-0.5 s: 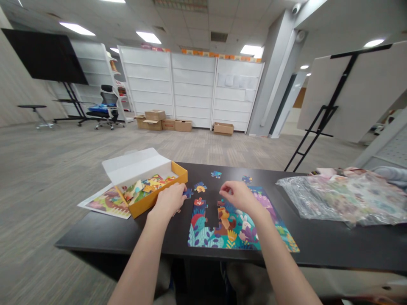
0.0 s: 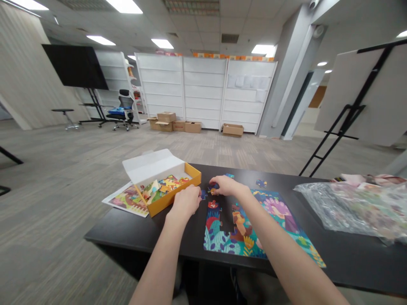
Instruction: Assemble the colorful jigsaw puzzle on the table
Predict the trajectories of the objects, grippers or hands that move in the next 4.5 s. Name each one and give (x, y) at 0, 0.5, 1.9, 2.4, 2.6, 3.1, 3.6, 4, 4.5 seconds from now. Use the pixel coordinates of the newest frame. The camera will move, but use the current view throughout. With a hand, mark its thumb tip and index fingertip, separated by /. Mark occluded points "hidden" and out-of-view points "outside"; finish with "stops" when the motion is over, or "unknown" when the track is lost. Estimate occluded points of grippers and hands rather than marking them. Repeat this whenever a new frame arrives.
orange and blue puzzle piece: (214, 190) (232, 187) (245, 190) (235, 189) (231, 190) stops
brown puzzle piece: (188, 208) (188, 208) (188, 208) (188, 208) (188, 208) (188, 208) (192, 207) (195, 206) (215, 195)
left hand: (200, 198)/(199, 196) (205, 198)/(206, 196) (232, 210)/(233, 208) (230, 209)/(230, 205) (218, 201)/(220, 198) (184, 216)/(186, 203) (186, 216)/(190, 198) (193, 214)/(195, 198) (211, 197)/(213, 190)
right hand: (215, 194)/(209, 186) (234, 182)/(232, 181) (249, 186)/(242, 184) (240, 185)/(234, 183) (236, 185)/(232, 184) (233, 187)/(229, 186) (235, 185)/(231, 183) (235, 184)/(232, 183) (228, 183)/(225, 183)

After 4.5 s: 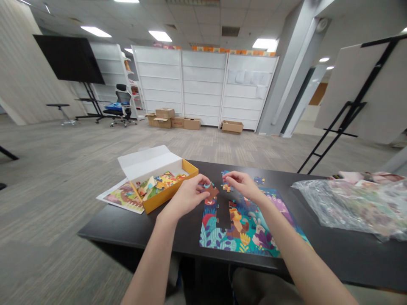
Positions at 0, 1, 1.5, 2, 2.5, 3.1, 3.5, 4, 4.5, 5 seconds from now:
brown puzzle piece: (212, 191) (223, 216) (224, 220) (224, 221) (223, 215) (221, 193) (221, 200) (218, 201) (226, 205) (225, 219)
left hand: (208, 194)/(210, 186) (217, 211)/(219, 208) (217, 220)/(220, 214) (218, 221)/(220, 213) (216, 206)/(217, 205) (171, 218)/(170, 207) (172, 219)/(174, 207) (208, 203)/(208, 197) (221, 203)/(226, 197) (219, 220)/(222, 209)
right hand: (226, 180)/(223, 180) (225, 212)/(222, 208) (226, 220)/(224, 213) (225, 218)/(225, 213) (223, 210)/(220, 204) (224, 191)/(222, 187) (224, 198)/(227, 194) (223, 199)/(220, 194) (226, 203)/(224, 198) (226, 218)/(227, 211)

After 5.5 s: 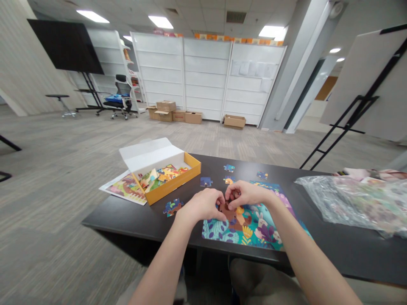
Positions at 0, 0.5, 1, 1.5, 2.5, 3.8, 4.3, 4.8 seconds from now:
dark blue and green puzzle piece: (172, 208) (172, 208) (174, 206) (175, 206) (226, 188) (227, 197) stops
left hand: (226, 222)/(223, 208) (225, 221)/(222, 206) (215, 208)/(216, 200) (169, 214)/(170, 203) (215, 191)/(222, 189) (219, 201)/(222, 198) (215, 202)/(220, 194) (216, 201)/(219, 199)
right hand: (228, 210)/(228, 203) (229, 215)/(230, 205) (229, 215)/(230, 205) (226, 204)/(229, 199) (227, 195)/(228, 192) (229, 200)/(230, 194) (228, 192)/(231, 190) (228, 194)/(230, 189)

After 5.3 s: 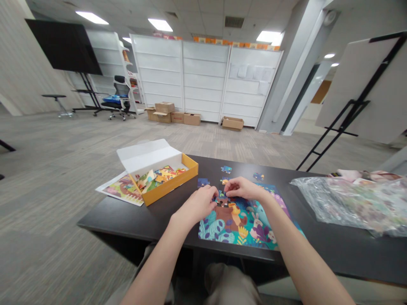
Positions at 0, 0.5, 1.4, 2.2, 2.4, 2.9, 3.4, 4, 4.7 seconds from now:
blue puzzle piece with yellow spot: (259, 176) (259, 176) (259, 176) (259, 176) (259, 176) (255, 176) (221, 194) (202, 185) (189, 199)
left hand: (212, 202)/(216, 199) (214, 201)/(219, 196) (216, 201)/(217, 197) (199, 188)/(200, 186) (199, 189)/(200, 187) (203, 188)/(205, 185) (213, 189)/(215, 186) (195, 184)/(199, 183) (182, 196)/(183, 195)
right hand: (225, 197)/(227, 194) (225, 190)/(228, 188) (226, 187)/(226, 188) (272, 169)/(270, 166) (260, 177)/(262, 174) (257, 174)/(259, 172) (227, 192)/(226, 187) (237, 171)/(237, 169) (254, 175)/(254, 176)

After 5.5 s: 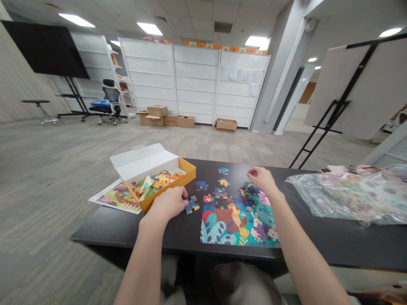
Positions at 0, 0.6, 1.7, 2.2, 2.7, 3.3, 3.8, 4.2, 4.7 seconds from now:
dark blue and green puzzle piece: (221, 192) (221, 192) (220, 193) (220, 193) (221, 199) (221, 194) (221, 201) stops
left hand: (185, 202)/(185, 199) (185, 201)/(186, 197) (207, 200)/(206, 199) (208, 202)/(208, 199) (207, 205)/(209, 201) (207, 205)/(209, 201) (207, 205)/(209, 201) (209, 203)/(210, 201) (217, 203)/(217, 198)
right hand: (249, 175)/(248, 176) (251, 172)/(249, 173) (223, 194)/(224, 190) (223, 195)/(226, 190) (224, 198)/(227, 195) (224, 195)/(228, 192) (225, 202)/(226, 197) stops

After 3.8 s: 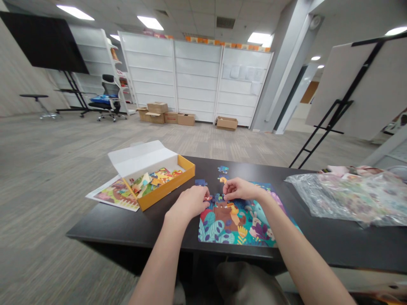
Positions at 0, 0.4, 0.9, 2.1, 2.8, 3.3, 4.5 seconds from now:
dark blue and green puzzle piece: (220, 199) (219, 200) (219, 199) (224, 196) (223, 195) (223, 194) (226, 188)
left hand: (206, 203)/(208, 199) (208, 202)/(209, 199) (216, 202)/(216, 196) (218, 193)/(218, 195) (217, 190)/(220, 189) (220, 196)/(216, 190) (223, 190)/(221, 184)
right hand: (224, 201)/(225, 196) (224, 203)/(224, 196) (224, 203)/(224, 198) (233, 198)/(230, 194) (235, 202)/(232, 195) (234, 203)/(231, 195) (232, 189)/(230, 189)

